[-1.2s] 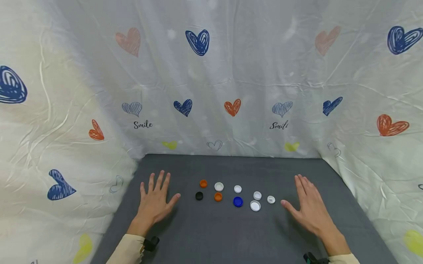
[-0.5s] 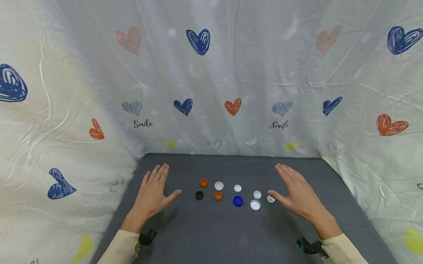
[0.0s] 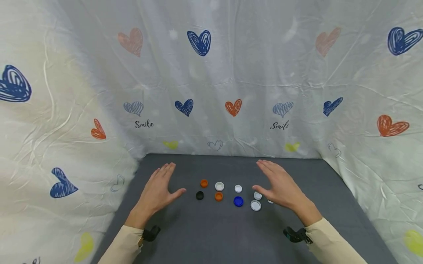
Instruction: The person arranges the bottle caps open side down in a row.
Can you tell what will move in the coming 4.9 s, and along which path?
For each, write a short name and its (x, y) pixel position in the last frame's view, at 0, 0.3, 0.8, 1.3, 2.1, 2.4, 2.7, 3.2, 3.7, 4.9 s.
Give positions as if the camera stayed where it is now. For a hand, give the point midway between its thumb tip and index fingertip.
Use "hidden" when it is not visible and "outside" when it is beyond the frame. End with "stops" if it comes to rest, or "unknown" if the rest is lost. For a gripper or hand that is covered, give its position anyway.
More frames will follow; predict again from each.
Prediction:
left hand: (178, 178) (183, 178) (188, 181) (193, 186) (196, 193) (195, 193) (196, 194) (197, 196) (197, 194) (195, 204)
right hand: (254, 176) (240, 176) (222, 178) (211, 185) (204, 192) (203, 193) (203, 196) (202, 196) (200, 193) (199, 204)

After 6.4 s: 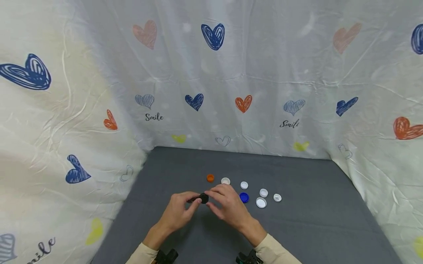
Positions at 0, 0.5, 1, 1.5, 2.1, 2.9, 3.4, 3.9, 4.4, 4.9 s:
black bottle cap: (204, 198) (203, 199) (199, 207) (196, 215) (196, 217) stops
left hand: (200, 199) (200, 201) (196, 209) (194, 216) (194, 217) (197, 199) (209, 189) (217, 186) (219, 190) (220, 192)
right hand: (204, 200) (204, 201) (199, 209) (196, 216) (196, 218) (208, 201) (224, 187) (230, 186) (229, 189) (226, 191)

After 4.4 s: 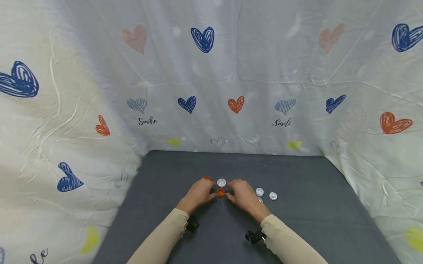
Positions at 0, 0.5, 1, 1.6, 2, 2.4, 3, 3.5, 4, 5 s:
left hand: (215, 191) (216, 194) (217, 195) (218, 193) (217, 191) (217, 191) (218, 192) (218, 197) stops
right hand: (225, 190) (222, 192) (222, 194) (221, 193) (220, 191) (221, 190) (220, 191) (221, 197) stops

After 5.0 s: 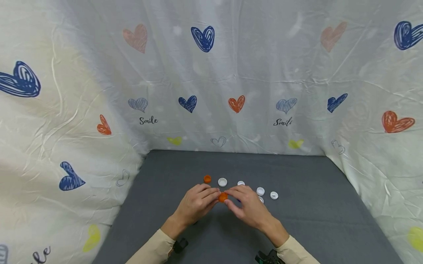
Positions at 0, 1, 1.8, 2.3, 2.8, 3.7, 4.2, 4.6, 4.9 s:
orange bottle cap: (223, 197) (220, 196) (221, 199) (222, 197) (219, 199) (207, 216) (207, 221) stops
left hand: (218, 198) (217, 198) (217, 198) (218, 199) (217, 201) (205, 218) (204, 222) (204, 223) (204, 216)
right hand: (222, 198) (223, 198) (221, 200) (223, 200) (220, 202) (208, 218) (207, 222) (207, 223) (211, 217)

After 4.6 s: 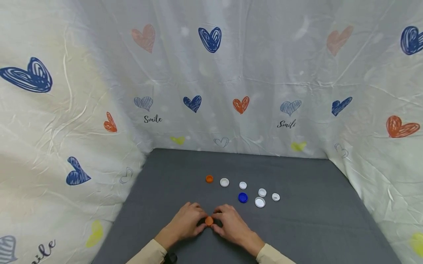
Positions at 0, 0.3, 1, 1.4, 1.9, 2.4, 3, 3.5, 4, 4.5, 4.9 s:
left hand: (206, 223) (207, 215) (223, 194) (232, 190) (236, 192) (238, 195) (238, 198) (239, 198) (239, 196) (238, 193) (237, 192)
right hand: (209, 222) (214, 217) (238, 194) (247, 190) (248, 192) (247, 195) (245, 197) (244, 198) (244, 196) (242, 194) (240, 192)

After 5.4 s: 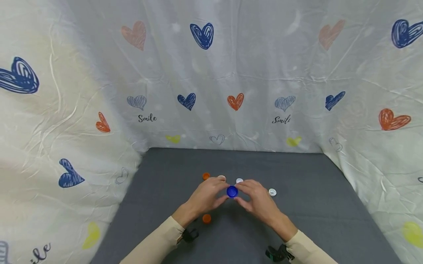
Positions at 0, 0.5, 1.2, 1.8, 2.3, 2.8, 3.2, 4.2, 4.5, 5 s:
blue bottle cap: (232, 191) (229, 199) (229, 200) (228, 200) (226, 199) (227, 201) (229, 200) (231, 208) (230, 215) (228, 221)
left hand: (229, 193) (225, 201) (223, 202) (224, 200) (223, 201) (223, 202) (224, 201) (226, 210) (225, 217) (223, 223)
right hand: (233, 194) (230, 201) (229, 202) (229, 202) (230, 202) (228, 202) (230, 202) (231, 209) (230, 217) (228, 223)

